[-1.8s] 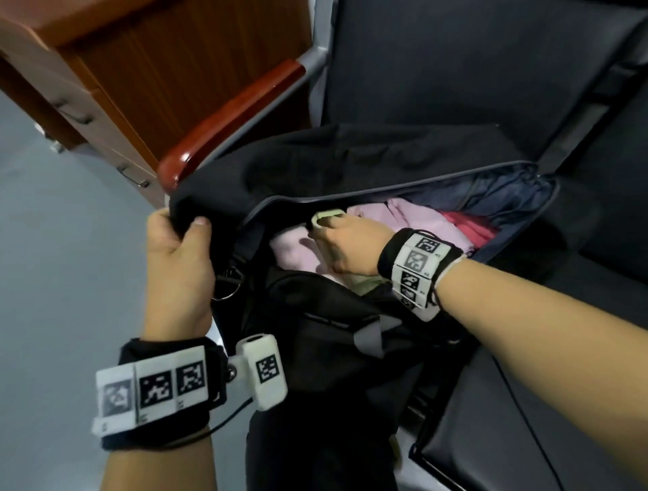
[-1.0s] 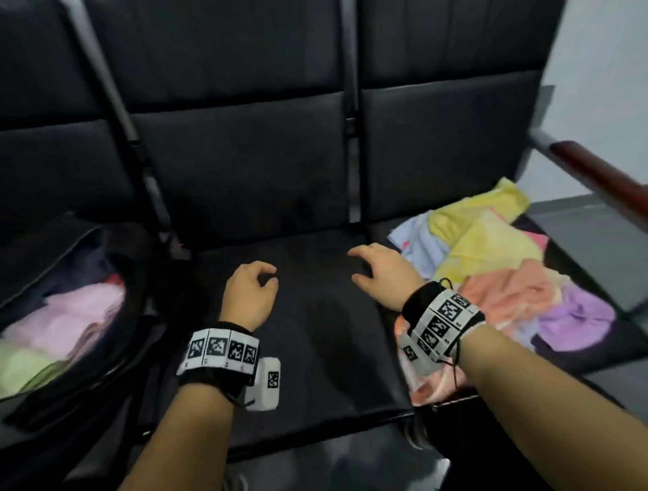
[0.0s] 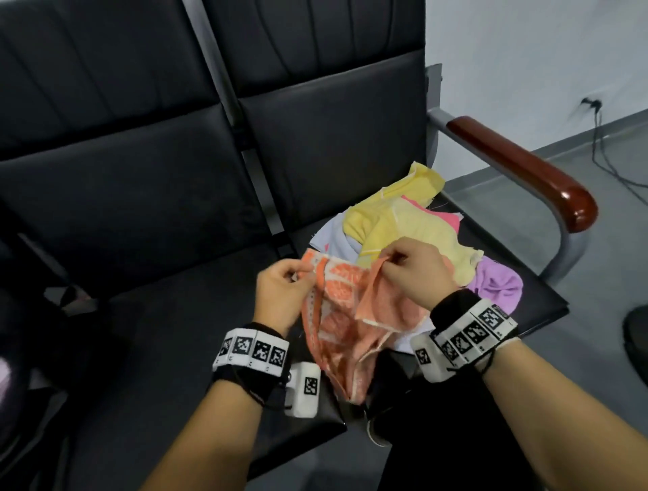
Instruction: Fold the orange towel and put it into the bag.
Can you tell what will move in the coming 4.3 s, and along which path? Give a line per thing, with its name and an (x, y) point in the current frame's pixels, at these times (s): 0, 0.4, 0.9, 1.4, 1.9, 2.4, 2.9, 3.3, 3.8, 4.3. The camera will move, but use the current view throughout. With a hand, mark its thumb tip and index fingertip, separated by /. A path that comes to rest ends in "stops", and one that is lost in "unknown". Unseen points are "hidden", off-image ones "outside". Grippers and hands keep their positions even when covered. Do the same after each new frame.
orange towel: (352, 319) (88, 385) (152, 405) (70, 446) outside outside (125, 485) (110, 488) outside outside
left hand: (313, 278)/(314, 270) (19, 271)/outside (62, 413)/(68, 400) (2, 481)/(13, 478) outside (100, 429)/(111, 398) (83, 411)/(78, 417) (24, 422)/(23, 426) (61, 379)/(59, 367) (114, 407)/(104, 394)
right hand: (385, 266)/(380, 264) (287, 229)/(279, 225) (296, 352)/(282, 349) (97, 423)/(66, 419) (222, 344)/(214, 341) (140, 403)/(138, 400) (240, 376)/(235, 377) (263, 337)/(249, 340) (218, 337)/(201, 349) (158, 422)/(149, 435)

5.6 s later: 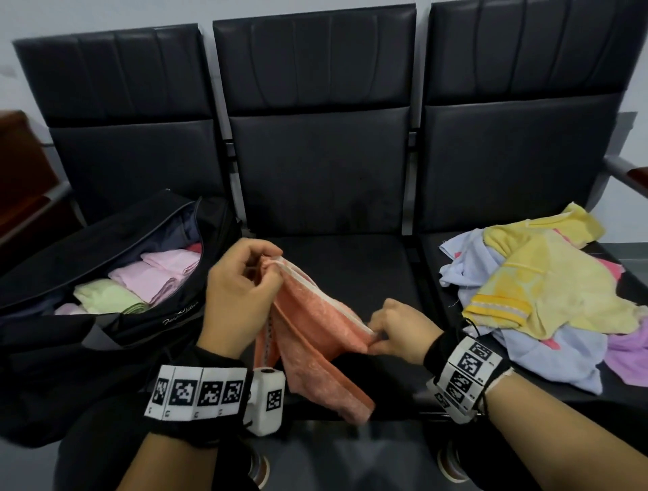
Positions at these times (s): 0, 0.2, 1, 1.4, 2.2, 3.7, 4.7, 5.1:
orange towel: (314, 339) (291, 324) (300, 291) (311, 310) (332, 323) (350, 364) (328, 358) (322, 359)
left hand: (276, 265)/(282, 255) (236, 250)/(242, 239) (157, 239)/(167, 223) (178, 227)/(191, 216) (233, 319)/(239, 324) (268, 354)/(277, 349) (303, 360)/(301, 338) (284, 364)/(290, 358)
right hand: (367, 352)/(378, 345) (380, 349)/(385, 340) (427, 237)/(432, 233) (431, 211)/(431, 210) (428, 302)/(431, 306) (420, 350)/(424, 353) (353, 350)/(346, 335) (352, 371)/(342, 363)

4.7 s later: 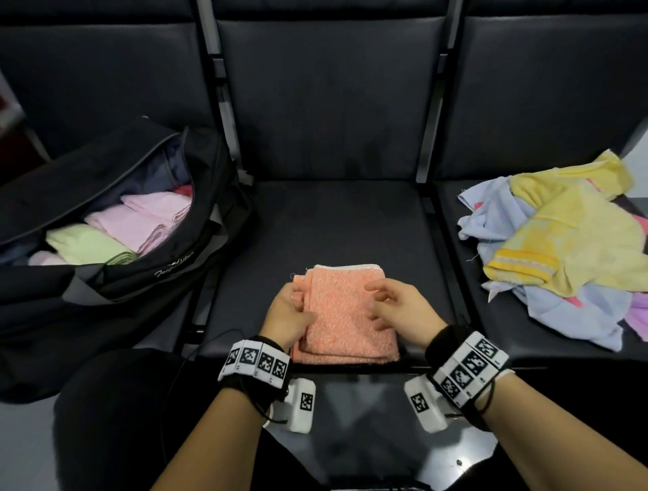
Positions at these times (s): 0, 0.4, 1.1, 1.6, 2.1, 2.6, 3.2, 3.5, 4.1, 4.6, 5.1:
orange towel: (342, 314) (335, 315) (336, 315) (339, 302) (342, 301) (348, 309) (344, 319) (348, 322) (334, 321) (233, 249) (85, 235)
left hand: (315, 315)/(312, 292) (293, 319)/(300, 314) (300, 321)/(304, 311) (345, 357)/(336, 325) (311, 328)/(320, 316) (312, 301)/(307, 315) (309, 312)/(299, 307) (309, 319)/(310, 301) (347, 331)/(346, 294) (231, 236)/(228, 227) (74, 223)/(80, 214)
right hand: (371, 306)/(363, 291) (368, 327)/(357, 319) (367, 353)/(358, 345) (377, 331)/(359, 319) (374, 329)/(373, 316) (377, 296)/(383, 296) (366, 308)/(382, 308) (369, 307)/(386, 304) (339, 303)/(335, 276) (243, 252)/(245, 230) (90, 237)/(96, 226)

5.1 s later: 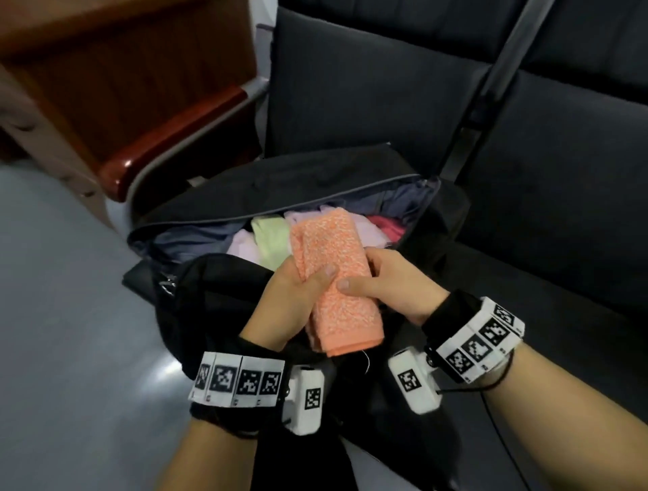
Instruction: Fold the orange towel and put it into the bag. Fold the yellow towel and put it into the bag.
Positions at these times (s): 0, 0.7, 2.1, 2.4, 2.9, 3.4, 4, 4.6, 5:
orange towel: (336, 281) (252, 230) (192, 254) (199, 251) hidden hidden hidden hidden hidden
black duffel bag: (283, 268) (283, 268) (249, 227) (252, 229) (383, 363) stops
left hand: (331, 264)/(334, 251) (118, 234)/(146, 241) (74, 179)/(101, 195) (102, 193)/(105, 198) (298, 240)/(282, 212) outside outside outside outside
right hand: (338, 283)/(336, 265) (257, 235)/(262, 225) (198, 275)/(192, 268) (213, 258)/(212, 247) (413, 281)/(408, 247) outside outside outside outside

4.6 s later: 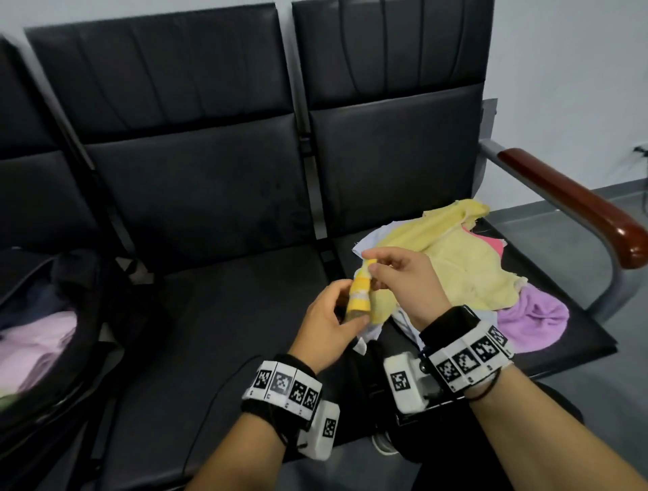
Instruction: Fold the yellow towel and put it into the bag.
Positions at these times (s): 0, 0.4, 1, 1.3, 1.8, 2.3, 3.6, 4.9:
yellow towel with white trim: (395, 258) (361, 278) (330, 324) (333, 333) (286, 349) (238, 411) (225, 393) (217, 455)
left hand: (364, 315)/(364, 288) (252, 303)/(263, 317) (189, 380)/(180, 411) (223, 387)/(215, 378) (45, 390)/(44, 392) (175, 379)/(194, 367) (181, 330)/(195, 321) (205, 382)/(214, 369)
right hand: (371, 266)/(362, 255) (278, 334)/(262, 281) (224, 370)/(212, 371) (214, 385)/(215, 384) (298, 355)/(296, 355) (223, 373)/(219, 382) (266, 359)/(238, 360) (230, 401)/(233, 393)

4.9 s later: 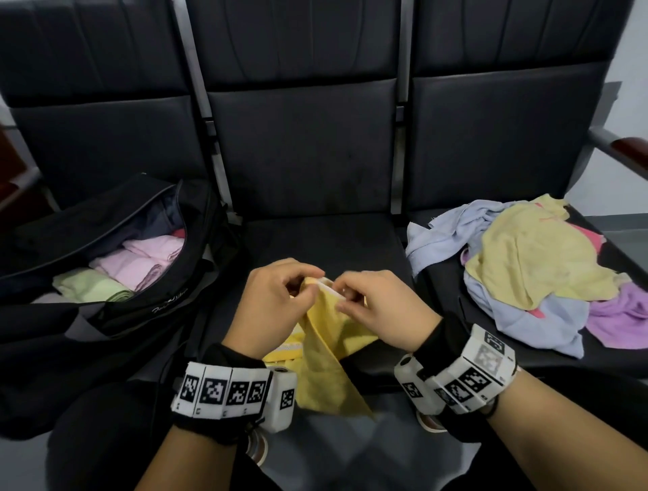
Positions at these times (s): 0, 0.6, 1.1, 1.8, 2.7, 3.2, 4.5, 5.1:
yellow towel with white trim: (319, 349) (296, 304) (306, 265) (313, 279) (328, 332) (335, 325) (336, 322) (317, 326)
left hand: (317, 285)/(327, 275) (207, 237)/(216, 224) (159, 212)/(168, 196) (187, 200)/(198, 190) (230, 321)/(236, 324) (248, 293)/(252, 287) (279, 318)/(286, 311) (298, 331)/(294, 314)
right hand: (334, 307)/(336, 303) (400, 300)/(406, 294) (421, 198)/(421, 195) (413, 172)/(418, 176) (416, 288)/(422, 295) (420, 277)/(417, 272) (381, 285)/(378, 276) (338, 317)/(331, 302)

